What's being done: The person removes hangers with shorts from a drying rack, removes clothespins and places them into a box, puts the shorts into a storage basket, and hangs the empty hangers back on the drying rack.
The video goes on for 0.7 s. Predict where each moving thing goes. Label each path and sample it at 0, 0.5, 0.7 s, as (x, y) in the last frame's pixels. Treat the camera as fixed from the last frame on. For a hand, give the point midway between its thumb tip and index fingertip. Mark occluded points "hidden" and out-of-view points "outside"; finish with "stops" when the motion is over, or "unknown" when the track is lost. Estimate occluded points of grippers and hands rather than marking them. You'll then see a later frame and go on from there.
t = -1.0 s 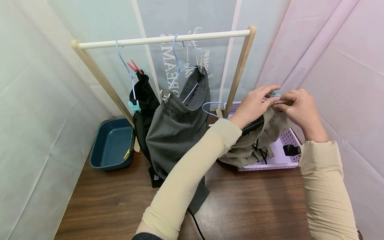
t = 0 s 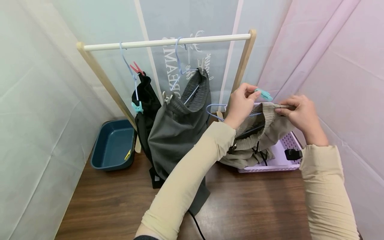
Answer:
turquoise clothespin: (264, 95) (251, 89) (240, 86)
light blue wire hanger: (247, 119) (242, 126) (240, 125)
left hand: (265, 90) (249, 86) (238, 82)
right hand: (282, 108) (291, 117) (291, 117)

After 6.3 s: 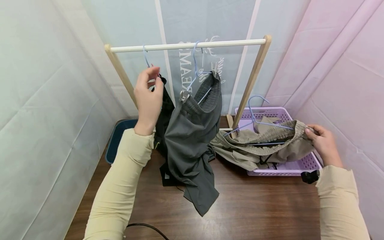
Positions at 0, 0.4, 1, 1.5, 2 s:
left hand: (160, 72) (184, 81) (221, 107) (229, 131) (233, 139)

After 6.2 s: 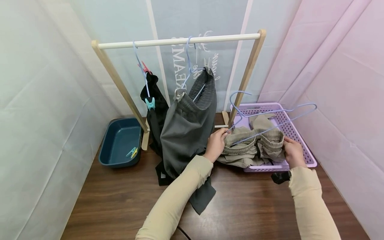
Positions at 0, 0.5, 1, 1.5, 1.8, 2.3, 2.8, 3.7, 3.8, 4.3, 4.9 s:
beige shorts: (253, 143) (252, 141) (252, 142) (255, 143) (255, 144) (253, 144) (254, 142) (268, 137) (270, 137) (278, 133) (274, 137)
light blue wire hanger: (258, 121) (258, 120) (261, 121) (268, 120) (267, 121) (268, 121) (276, 120) (307, 113) (309, 111) (321, 102) (326, 96)
left hand: (232, 133) (233, 132) (235, 132) (243, 134) (245, 135) (243, 142) (245, 137) (271, 126) (273, 125) (282, 123) (263, 129)

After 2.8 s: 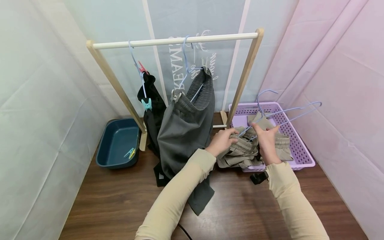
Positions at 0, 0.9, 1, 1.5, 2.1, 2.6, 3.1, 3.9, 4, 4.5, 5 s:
beige shorts: (252, 144) (265, 139) (267, 139) (276, 135) (272, 139) (269, 141) (250, 147) stops
light blue wire hanger: (274, 120) (305, 113) (308, 110) (320, 102) (324, 96) (327, 97) (310, 101) (284, 105) (283, 104) (279, 96) (272, 77)
left hand: (243, 138) (269, 126) (271, 125) (280, 122) (261, 129) (257, 123) (258, 119) (254, 131) (254, 130) (249, 126) (242, 116)
right hand: (273, 123) (306, 115) (310, 113) (322, 102) (329, 95) (337, 95) (310, 101) (286, 107) (284, 106) (280, 100) (271, 95)

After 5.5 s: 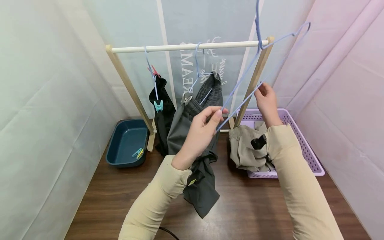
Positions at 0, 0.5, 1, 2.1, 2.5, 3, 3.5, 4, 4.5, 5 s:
light blue wire hanger: (261, 63) (240, 61) (216, 48) (66, 42) (76, 80) (100, 116) (108, 118) (96, 132) (73, 118) (74, 124)
left hand: (228, 111) (208, 110) (189, 103) (89, 109) (86, 132) (102, 152) (106, 157) (89, 172) (77, 169) (77, 174)
right hand: (262, 83) (257, 75) stops

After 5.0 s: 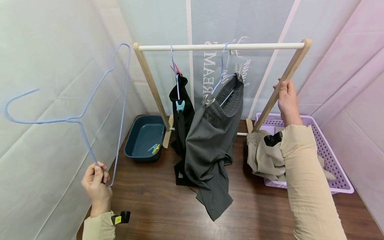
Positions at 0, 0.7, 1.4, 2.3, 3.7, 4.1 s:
light blue wire hanger: (100, 119) (142, 115) (153, 101) (153, 80) (163, 84) (164, 86)
left hand: (101, 166) (129, 159) (142, 141) (145, 121) (158, 112) (159, 114)

